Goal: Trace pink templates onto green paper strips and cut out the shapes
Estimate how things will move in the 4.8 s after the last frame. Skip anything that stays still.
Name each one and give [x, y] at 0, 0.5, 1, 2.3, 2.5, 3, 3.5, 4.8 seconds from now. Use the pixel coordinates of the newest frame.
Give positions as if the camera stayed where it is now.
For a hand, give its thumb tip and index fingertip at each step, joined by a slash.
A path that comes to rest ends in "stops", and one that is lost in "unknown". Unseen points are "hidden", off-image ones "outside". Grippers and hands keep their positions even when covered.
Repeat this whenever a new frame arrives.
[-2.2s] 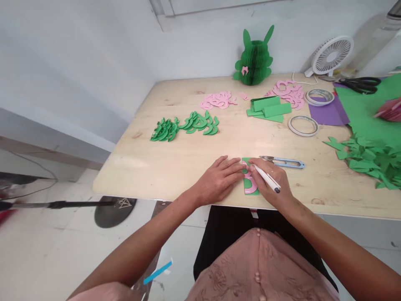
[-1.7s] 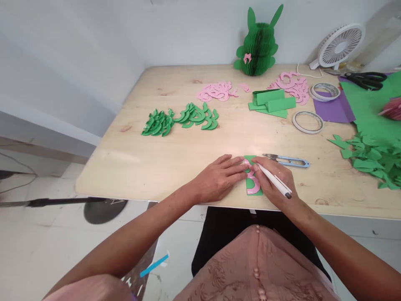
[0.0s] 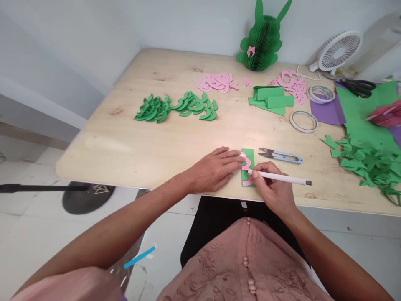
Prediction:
left hand: [233, 174]/[246, 171] [238, 181]/[246, 168] [239, 182]/[245, 171] [244, 183]/[246, 170] stops

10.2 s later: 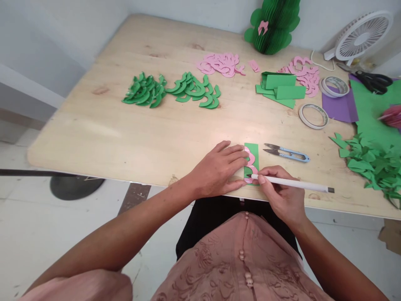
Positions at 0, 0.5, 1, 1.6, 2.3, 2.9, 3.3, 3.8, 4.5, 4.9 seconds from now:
white pen: [291, 183] [283, 212] [281, 214] [296, 201] [281, 216] [282, 217] [278, 215] [277, 215] [283, 213] [294, 186]
right hand: [259, 176]/[258, 178] [262, 189]/[254, 181] [260, 190]/[253, 181] [266, 188]/[257, 179] [260, 193]/[253, 183] [260, 193]/[253, 182] [258, 192]/[252, 182] [258, 192]/[251, 182] [261, 192]/[254, 182] [262, 178]/[261, 179]

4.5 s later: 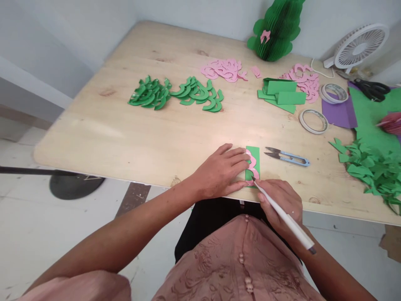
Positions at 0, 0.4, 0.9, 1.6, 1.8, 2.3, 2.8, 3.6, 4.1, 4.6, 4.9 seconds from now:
white pen: [284, 216] [294, 189] [288, 182] [288, 183] [289, 184] [293, 185] [296, 185] stops
right hand: [262, 194]/[255, 185] [262, 181]/[262, 182] [259, 176]/[258, 182] [259, 177]/[259, 183] [259, 178]/[259, 183] [263, 178]/[262, 184] [266, 178]/[265, 184] [267, 177]/[267, 182] stops

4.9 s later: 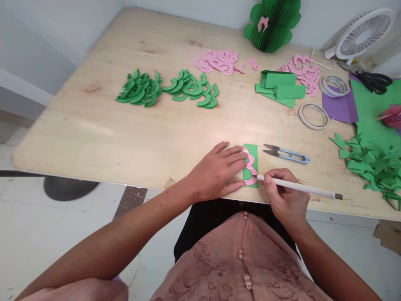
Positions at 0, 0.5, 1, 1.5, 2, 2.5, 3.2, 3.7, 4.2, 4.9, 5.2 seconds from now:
white pen: [298, 186] [295, 187] [293, 187] [291, 187] [289, 188] [284, 190] [289, 188] [286, 188] stops
right hand: [265, 176]/[265, 180] [264, 175]/[263, 178] [263, 175]/[261, 177] [261, 176]/[258, 177] [258, 177]/[255, 174] [255, 180]/[251, 173] [259, 177]/[254, 172] [258, 179]/[252, 172] stops

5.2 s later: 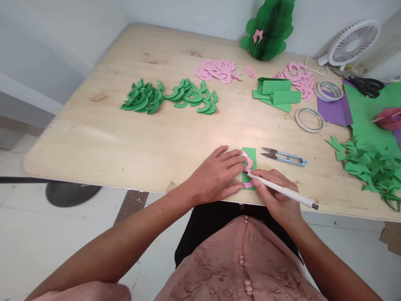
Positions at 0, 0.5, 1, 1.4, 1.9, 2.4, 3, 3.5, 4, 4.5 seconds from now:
white pen: [282, 190] [281, 191] [283, 190] [295, 191] [281, 190] [279, 190] [281, 190] [293, 190] [293, 190] [290, 191]
right hand: [256, 181]/[249, 175] [255, 181]/[248, 175] [256, 181]/[250, 175] [264, 179]/[260, 175] [257, 183]/[251, 177] [256, 184]/[249, 175] [257, 182]/[250, 176] [263, 181]/[258, 176] stops

